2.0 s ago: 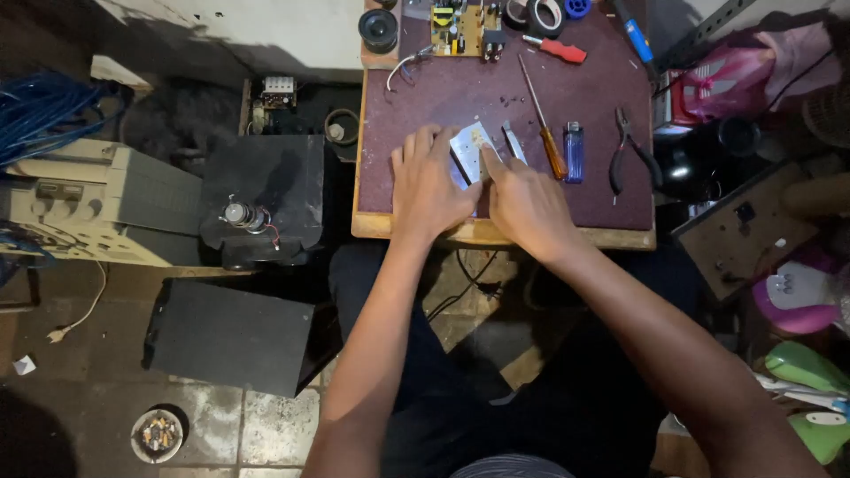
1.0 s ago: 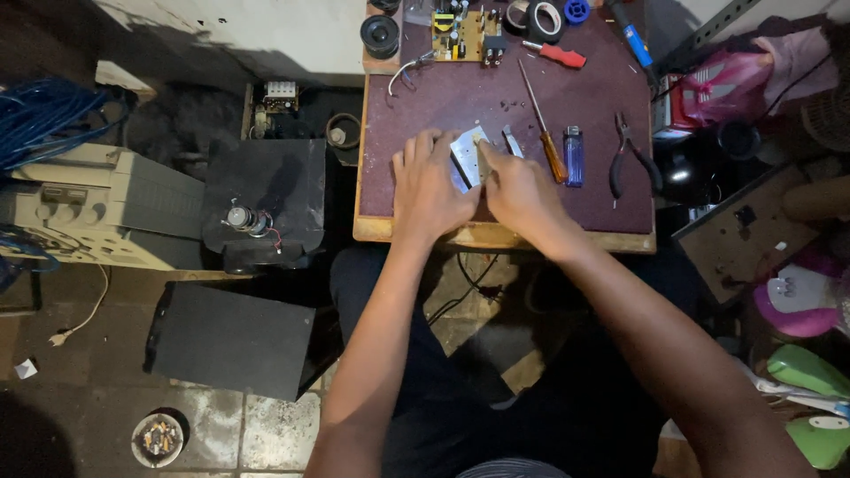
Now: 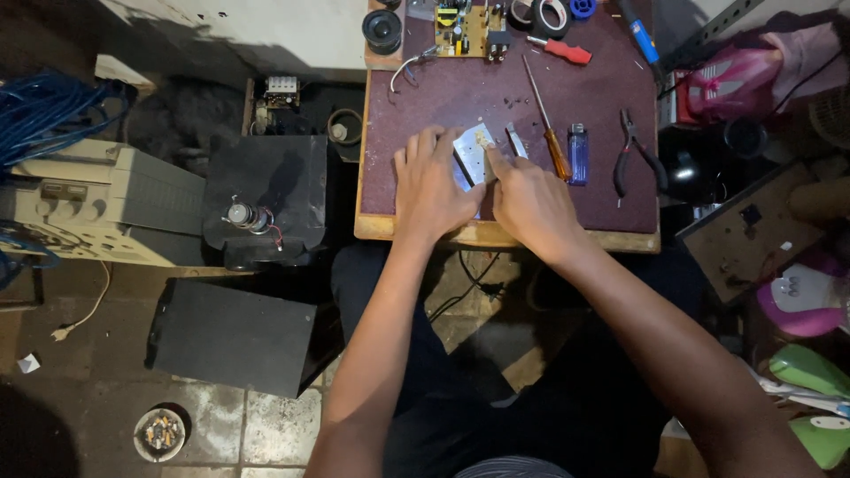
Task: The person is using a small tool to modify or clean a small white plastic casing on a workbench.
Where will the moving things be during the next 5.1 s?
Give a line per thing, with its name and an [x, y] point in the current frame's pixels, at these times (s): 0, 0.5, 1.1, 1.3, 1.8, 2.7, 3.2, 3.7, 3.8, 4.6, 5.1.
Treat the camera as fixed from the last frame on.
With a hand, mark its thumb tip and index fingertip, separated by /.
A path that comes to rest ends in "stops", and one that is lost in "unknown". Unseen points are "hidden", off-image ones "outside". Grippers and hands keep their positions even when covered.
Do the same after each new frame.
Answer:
left hand: [483, 189]/[460, 134] [481, 187]/[461, 136] [481, 185]/[461, 134] [483, 184]/[462, 134] [483, 180]/[457, 137] [494, 166]/[458, 132] [489, 169]/[458, 136] [479, 162]/[458, 133] [469, 160]/[457, 134] [460, 167]/[456, 138] [450, 165]/[454, 144]
right hand: [500, 185]/[489, 159] [498, 177]/[486, 152] [499, 185]/[486, 158] [497, 181]/[485, 152] [495, 189]/[484, 156] [497, 188]/[487, 165] [493, 181]/[488, 163] [489, 185]/[483, 163] [488, 184]/[482, 161] [483, 174]/[477, 160] [481, 179]/[476, 163]

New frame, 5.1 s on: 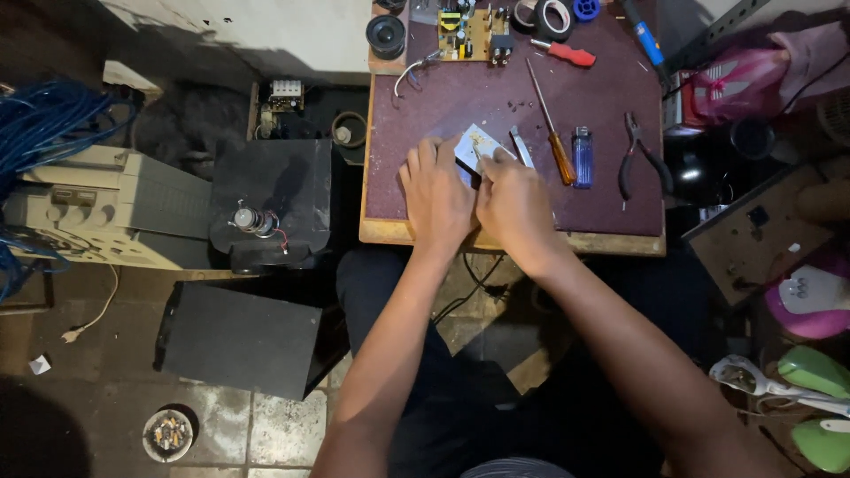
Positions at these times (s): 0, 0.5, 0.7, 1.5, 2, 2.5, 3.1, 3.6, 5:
left hand: [454, 169]/[457, 149] [459, 168]/[462, 140] [458, 173]/[460, 140] [467, 172]/[461, 140] [452, 169]/[457, 144] [458, 173]/[457, 148] [462, 176]/[460, 144] [462, 169]/[462, 141] [477, 186]/[460, 141]
right hand: [485, 183]/[480, 166] [489, 176]/[487, 157] [489, 174]/[486, 160] [493, 177]/[485, 158] [485, 178]/[481, 160] [481, 171]/[484, 153] [494, 178]/[486, 160] [489, 167]/[485, 149] [478, 140]/[483, 143]

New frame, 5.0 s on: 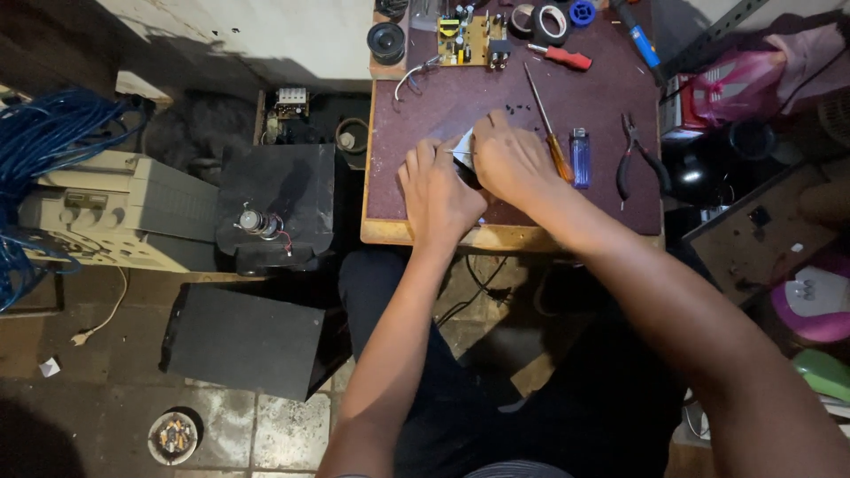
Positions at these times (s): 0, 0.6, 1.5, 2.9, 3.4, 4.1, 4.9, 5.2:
white metal-looking casing block with yellow residue: [465, 154] [476, 155] [421, 146] stops
small clear-handled screwdriver: hidden [541, 196] hidden [551, 131] [548, 121] [554, 117] hidden hidden
silver utility knife: hidden hidden [527, 156] [607, 126] stops
left hand: [476, 187]/[459, 143] [493, 187]/[453, 136] [459, 155]/[389, 133] stops
right hand: [477, 143]/[482, 146] [508, 122]/[511, 120] [523, 187]/[534, 186] [537, 158]/[544, 156] [530, 158]/[524, 147] [545, 164]/[543, 151] [513, 110]/[509, 112] [535, 93]/[522, 88]

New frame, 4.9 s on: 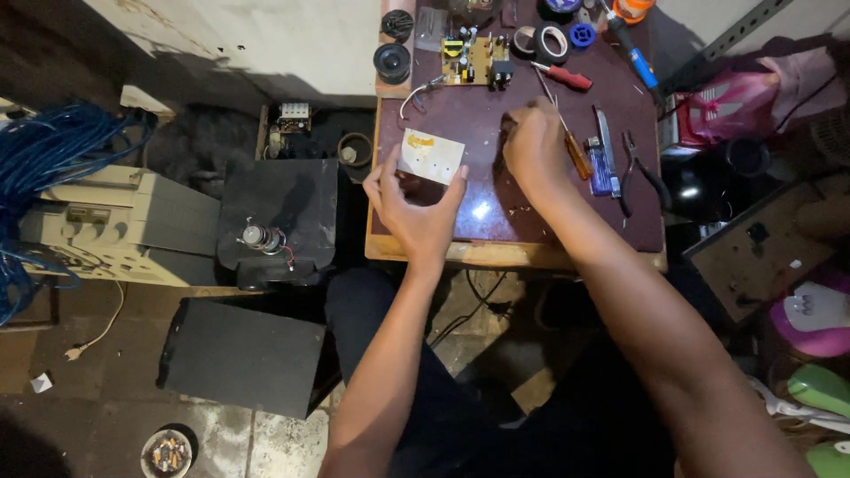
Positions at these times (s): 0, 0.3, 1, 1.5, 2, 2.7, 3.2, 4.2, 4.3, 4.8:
white metal-looking casing block with yellow residue: [430, 162] [429, 162] [431, 162] [430, 162] [426, 164] [443, 163] [494, 181] stops
small clear-handled screwdriver: hidden hidden hidden [562, 147] [562, 147] [562, 147] [565, 144] [533, 200] [531, 200] [521, 201]
bunch of small black screws: [507, 122] [512, 116] [523, 102] stops
left hand: [463, 171]/[396, 147] [460, 169]/[396, 147] [465, 171]/[397, 148] [465, 171]/[397, 148] [465, 172]/[394, 149] [474, 178]/[413, 141] [519, 199]/[471, 161] [510, 214]/[480, 158] stops
right hand: [515, 129]/[512, 130] [537, 111]/[524, 107] [525, 111]/[531, 107] [497, 169]/[491, 162] [459, 237]/[471, 202] [485, 208]/[502, 170] [554, 160]/[565, 144] [530, 211]/[525, 180] [529, 212]/[515, 185] [529, 217]/[517, 197]

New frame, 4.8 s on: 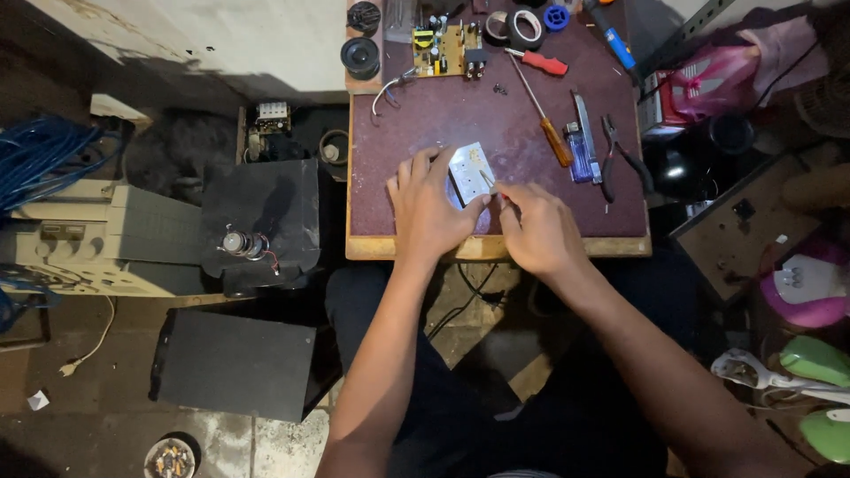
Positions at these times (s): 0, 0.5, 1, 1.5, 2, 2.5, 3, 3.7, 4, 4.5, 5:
small clear-handled screwdriver: [498, 194] [489, 186] [483, 176] [486, 176] [489, 178] [485, 173] [489, 176] [492, 176] stops
right hand: [508, 209]/[496, 190] [488, 218]/[486, 184] [486, 211]/[484, 175] [488, 212]/[486, 176] [494, 213]/[490, 177] [489, 207]/[484, 174] [494, 210]/[489, 180] [500, 204]/[492, 175] stops

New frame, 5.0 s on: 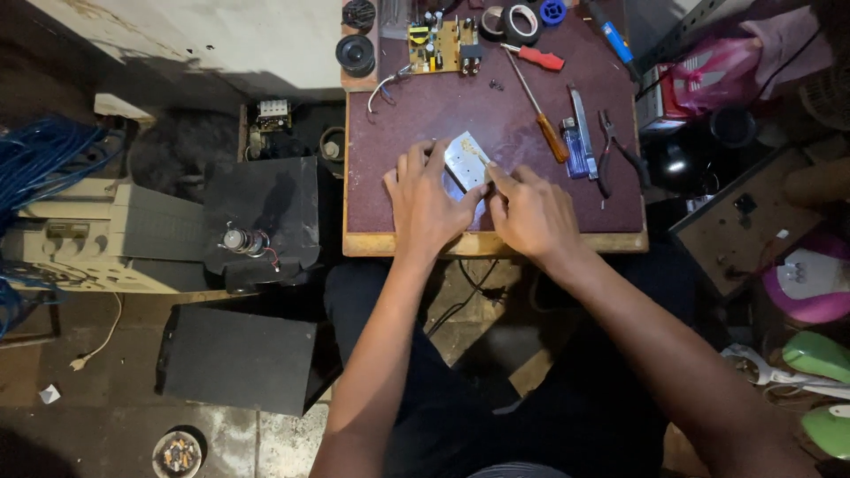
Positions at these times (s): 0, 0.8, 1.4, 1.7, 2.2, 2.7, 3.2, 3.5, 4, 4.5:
white metal-looking casing block with yellow residue: [466, 163] [466, 161] [462, 166] [460, 166] [459, 165] [464, 162] [467, 162] [469, 164] [462, 162] [481, 151]
small clear-handled screwdriver: [491, 173] [493, 173] hidden hidden hidden [535, 182] [520, 152] [522, 150] [516, 132] [516, 132]
left hand: [481, 196]/[447, 144] [481, 193]/[447, 143] [481, 195]/[445, 143] [480, 192]/[442, 143] [476, 193]/[444, 143] [482, 186]/[437, 140] [484, 186]/[438, 140] [486, 188]/[438, 140] [480, 185]/[429, 142] [498, 182]/[436, 124]
right hand: [498, 201]/[488, 173] [503, 192]/[490, 168] [479, 155]/[479, 148] [480, 152]/[479, 149] [477, 154]/[485, 150] [486, 121]/[485, 129] [520, 118]/[516, 133] [528, 106]/[511, 125] [518, 178]/[529, 200] [512, 140]/[496, 136]

